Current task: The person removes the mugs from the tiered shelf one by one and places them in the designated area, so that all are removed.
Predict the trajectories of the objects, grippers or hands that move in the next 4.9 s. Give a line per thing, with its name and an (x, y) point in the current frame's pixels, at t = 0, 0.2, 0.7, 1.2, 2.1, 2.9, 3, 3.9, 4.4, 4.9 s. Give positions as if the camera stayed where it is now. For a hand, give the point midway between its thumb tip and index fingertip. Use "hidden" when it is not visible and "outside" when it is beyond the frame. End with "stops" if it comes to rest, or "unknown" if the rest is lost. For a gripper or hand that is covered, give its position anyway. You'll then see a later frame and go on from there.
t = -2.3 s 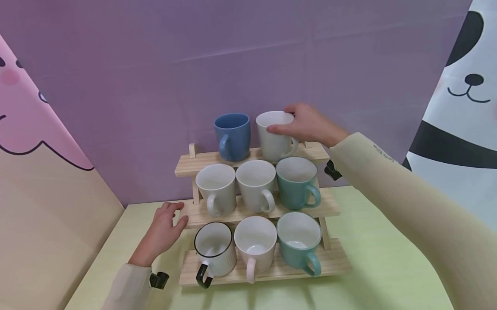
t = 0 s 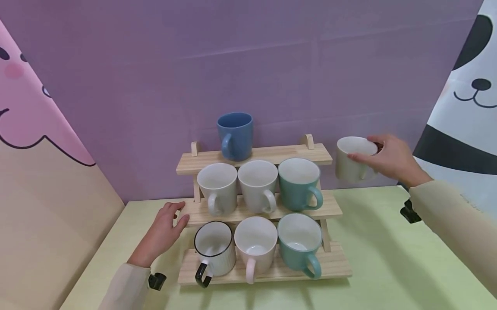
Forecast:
white mug: (355, 158) (350, 171) (340, 182) stops
left hand: (198, 207) (199, 207) (199, 208) (199, 208) (199, 208) (199, 208) (199, 208) (199, 207) (199, 207) (193, 180)
right hand: (362, 150) (355, 163) (347, 175) (343, 178) (343, 181) (345, 180) (347, 178) (336, 198) stops

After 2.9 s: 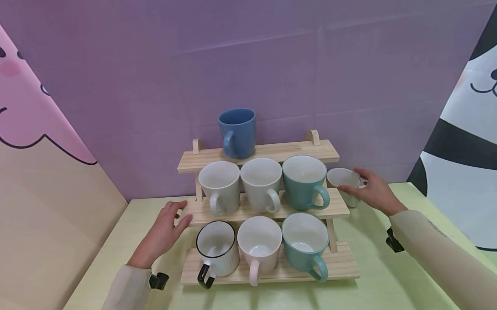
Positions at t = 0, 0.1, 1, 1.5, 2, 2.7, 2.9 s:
left hand: (201, 207) (201, 207) (201, 206) (201, 206) (194, 179) (233, 125) (243, 117)
right hand: (352, 178) (354, 175) (343, 197) stops

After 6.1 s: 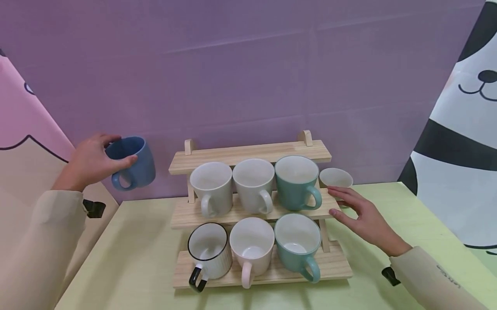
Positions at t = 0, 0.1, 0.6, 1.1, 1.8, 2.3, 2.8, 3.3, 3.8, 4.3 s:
blue mug: (132, 163) (135, 172) (158, 195) (170, 200) stops
white mug: (212, 187) (212, 187) (212, 187) (212, 187) (212, 187) (212, 187) (212, 187) (213, 186) (213, 186) (202, 184)
left hand: (144, 150) (147, 159) (170, 183) (180, 191) (175, 185) (178, 174) (210, 177) (225, 174) (227, 174) (215, 172)

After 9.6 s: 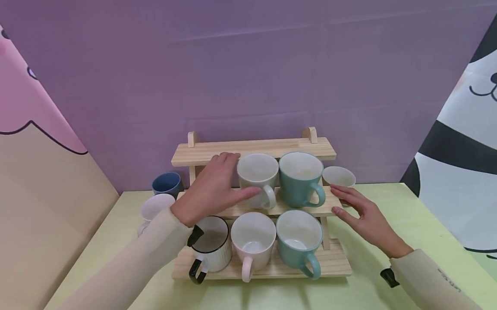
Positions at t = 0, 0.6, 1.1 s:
white mug: (258, 179) (259, 180) (225, 170)
left hand: (260, 174) (269, 169) (237, 157)

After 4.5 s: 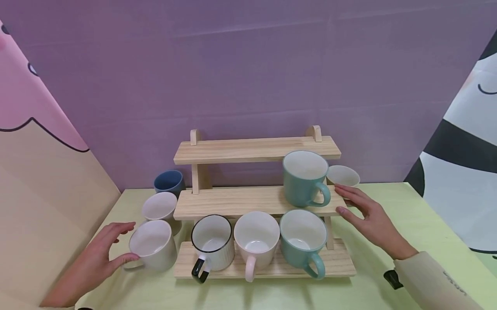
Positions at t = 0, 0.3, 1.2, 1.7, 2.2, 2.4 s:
left hand: (151, 239) (154, 235) (175, 217) (192, 210) stops

